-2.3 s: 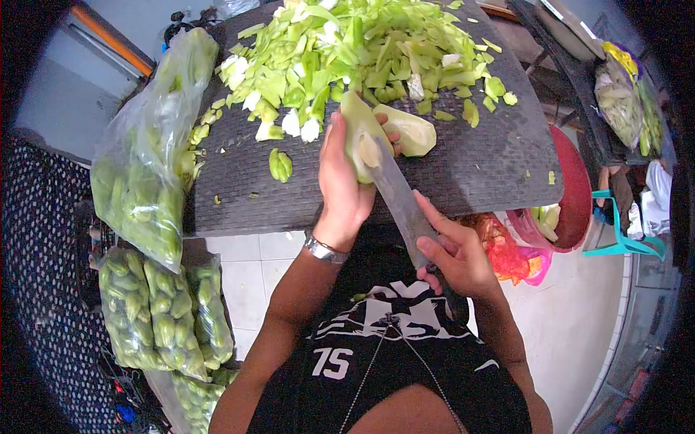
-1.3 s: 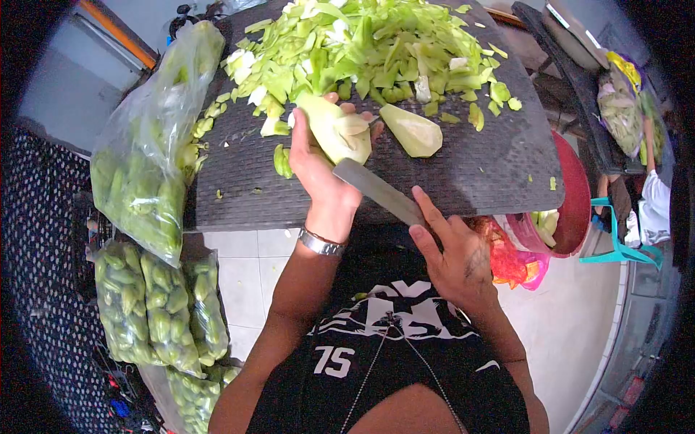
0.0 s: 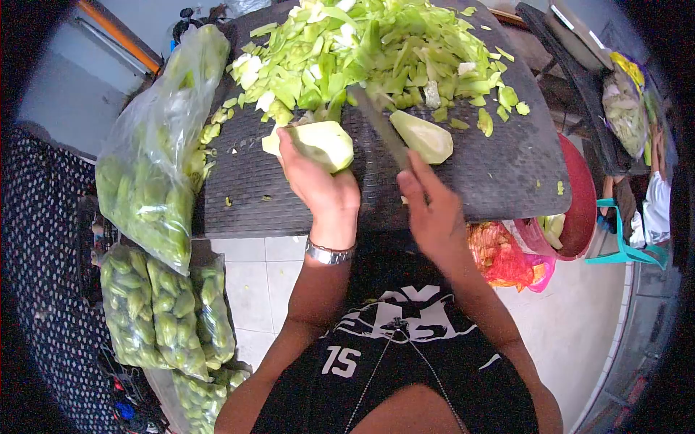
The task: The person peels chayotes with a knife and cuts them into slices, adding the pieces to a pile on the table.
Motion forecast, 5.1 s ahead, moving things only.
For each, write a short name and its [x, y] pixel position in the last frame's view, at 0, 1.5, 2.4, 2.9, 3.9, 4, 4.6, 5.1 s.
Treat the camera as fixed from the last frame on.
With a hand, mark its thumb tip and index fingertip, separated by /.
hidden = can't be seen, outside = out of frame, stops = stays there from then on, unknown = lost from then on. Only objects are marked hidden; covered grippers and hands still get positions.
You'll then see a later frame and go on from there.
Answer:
large kitchen knife with black handle: [393, 146] [371, 199] [409, 203] [405, 213] [408, 224] [414, 217] [438, 207] [446, 216]
peeled chayote half: [317, 145] [306, 139] [327, 137] [322, 146] [345, 133] [344, 137] [349, 138] [357, 110]
left hand: [281, 131]/[297, 116] [267, 139]/[282, 112] [314, 126]/[317, 112] [299, 127]/[308, 113] [316, 111]/[339, 97] [315, 116]/[339, 106] [324, 110]/[346, 110] [347, 82]/[357, 83]
right hand: [403, 177]/[408, 151] [388, 236]/[399, 188] [427, 178]/[381, 223] [414, 228]/[406, 195] [423, 242]/[407, 199] [430, 231]/[412, 190] [453, 209]/[434, 180] [459, 217]/[442, 189]

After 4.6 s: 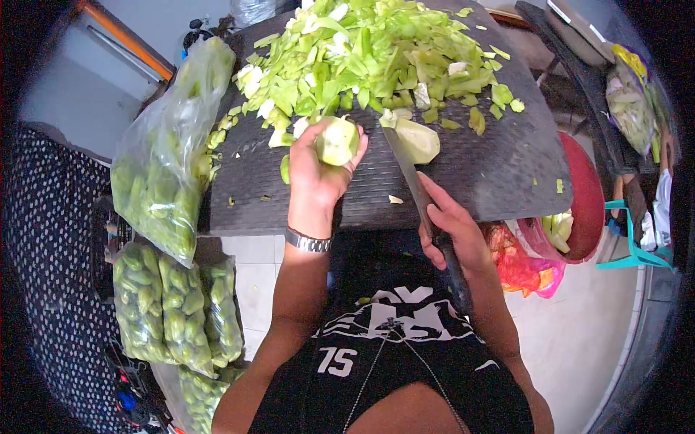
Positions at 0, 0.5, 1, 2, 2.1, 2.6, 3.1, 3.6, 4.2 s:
large kitchen knife with black handle: [421, 204] [430, 214] [426, 227] [503, 214] [504, 215] [461, 198] [425, 209] [425, 202] [417, 205]
peeled chayote half: [337, 141] [345, 114] [389, 81] hidden hidden hidden hidden hidden hidden
peeled chayote half: [416, 140] [416, 140] [416, 140] [444, 118] [457, 126] [361, 112] [363, 122] [375, 135] [373, 131]
left hand: [312, 115]/[333, 115] [333, 88]/[344, 89] [383, 59]/[392, 59] [452, 143]/[429, 122] [449, 143]/[441, 121] [328, 94]/[370, 78] [331, 93]/[363, 78] [353, 101]/[389, 94] [342, 108]/[377, 93]
right hand: [433, 205]/[419, 179] [441, 214]/[428, 187] [434, 224]/[421, 197] [505, 223]/[504, 198] [505, 225]/[506, 196] [462, 222]/[468, 184] [431, 238]/[437, 190] [431, 232]/[434, 184] [421, 229]/[426, 181]

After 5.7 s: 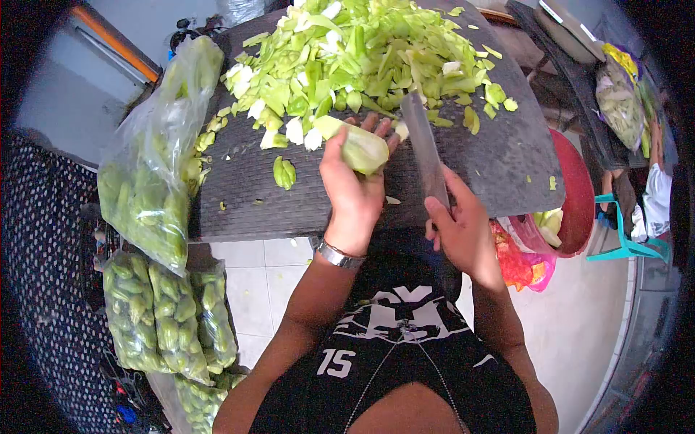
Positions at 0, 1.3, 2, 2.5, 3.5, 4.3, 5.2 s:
large kitchen knife with black handle: [431, 171] [450, 129] [429, 67] [421, 74] [427, 67] [383, 69] [362, 82]
whole green chayote: hidden hidden hidden hidden [180, 94] [368, 49] [365, 67]
left hand: [340, 127]/[356, 116] [264, 80]/[257, 78] [187, 82]/[183, 81] [191, 79]/[187, 76] [155, 104]/[172, 90] [379, 88]/[358, 54] [376, 99]/[350, 62]
right hand: [430, 202]/[434, 166] [448, 140]/[446, 119] [423, 70]/[424, 57] [418, 75]/[418, 61] [413, 64]/[390, 72] [383, 84]/[393, 43] [365, 96]/[380, 45]

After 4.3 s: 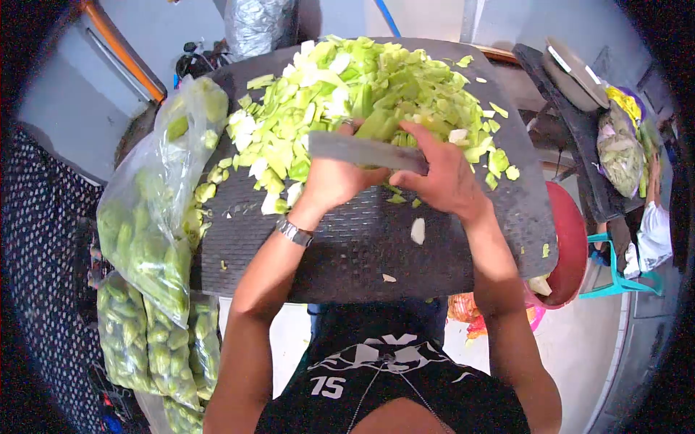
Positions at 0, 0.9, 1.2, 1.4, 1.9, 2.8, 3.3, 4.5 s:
large kitchen knife with black handle: [391, 156] [368, 172] [369, 167] [370, 157] [418, 135] [419, 129] [368, 180] [370, 137]
whole green chayote: [377, 128] [373, 148] [373, 148] [377, 157] [351, 164] [371, 160] [365, 147] [385, 163]
left hand: [384, 169]/[366, 128] [380, 181]/[356, 137] [380, 186]/[359, 137] [383, 186]/[370, 148] [345, 139]/[357, 142] [373, 156]/[378, 153] [335, 134]/[384, 144] [376, 158]/[373, 145]
right hand: [389, 179]/[403, 122] [371, 193]/[390, 126] [372, 186]/[392, 126] [374, 174]/[392, 133] [399, 142]/[406, 159] [434, 113]/[396, 136] [365, 203]/[391, 116] [384, 159]/[397, 138]

